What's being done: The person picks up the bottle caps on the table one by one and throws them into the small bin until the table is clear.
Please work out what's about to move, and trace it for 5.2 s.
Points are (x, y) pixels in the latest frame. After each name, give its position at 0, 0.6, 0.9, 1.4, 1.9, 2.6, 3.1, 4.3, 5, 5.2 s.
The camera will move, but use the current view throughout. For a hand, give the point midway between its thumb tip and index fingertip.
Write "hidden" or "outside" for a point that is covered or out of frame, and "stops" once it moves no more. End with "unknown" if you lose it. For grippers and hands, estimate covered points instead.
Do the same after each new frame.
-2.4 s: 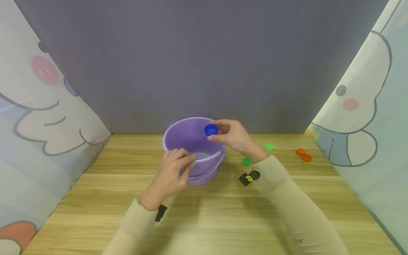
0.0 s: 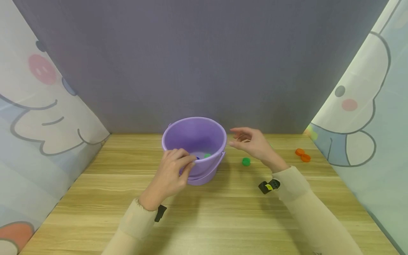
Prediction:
right hand: (231, 138) (237, 142) (239, 143) (244, 145) (247, 145) (250, 146) (250, 148) (250, 155) (248, 161) (247, 162)

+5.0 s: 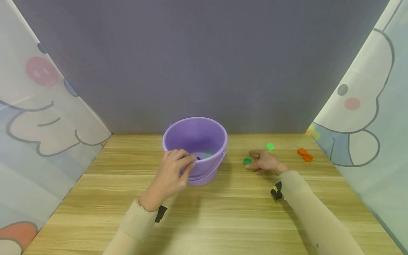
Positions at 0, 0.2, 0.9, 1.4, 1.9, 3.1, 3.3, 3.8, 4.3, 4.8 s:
dark green bottle cap: (247, 161) (247, 161) (247, 163) (248, 161) (247, 161) (245, 156) (244, 155) (242, 152) (241, 149) (239, 147)
right hand: (250, 161) (249, 162) (248, 165) (249, 163) (249, 163) (246, 159) (246, 158) (243, 155) (242, 152) (240, 150)

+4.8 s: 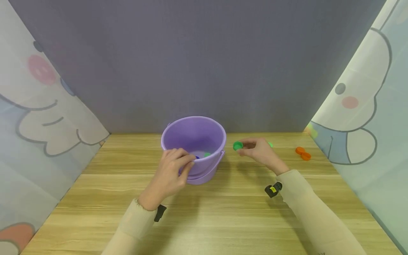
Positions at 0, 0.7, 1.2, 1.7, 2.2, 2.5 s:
dark green bottle cap: (238, 146) (237, 142) (234, 140) (233, 135) (230, 132) hidden
right hand: (239, 149) (237, 145) (233, 143) (233, 139) (229, 136) unknown

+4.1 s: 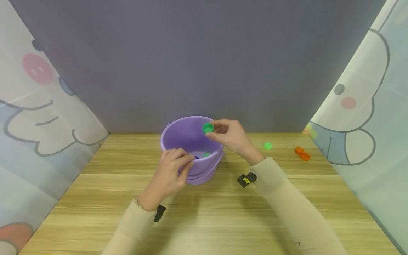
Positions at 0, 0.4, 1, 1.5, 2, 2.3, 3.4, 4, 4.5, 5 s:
dark green bottle cap: (208, 128) (206, 129) (199, 155) stops
right hand: (207, 131) (206, 129) (213, 129) (224, 130) (230, 132) (236, 135) (248, 142) (253, 143) (256, 142) (259, 138)

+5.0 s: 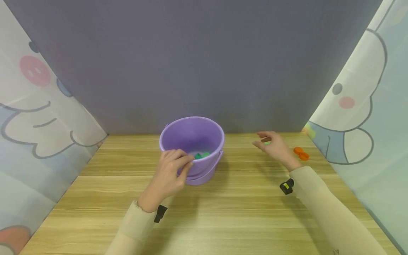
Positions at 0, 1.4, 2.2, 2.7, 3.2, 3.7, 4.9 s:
right hand: (257, 138) (266, 135) (266, 138) (267, 139) (267, 143) (267, 147) (267, 149)

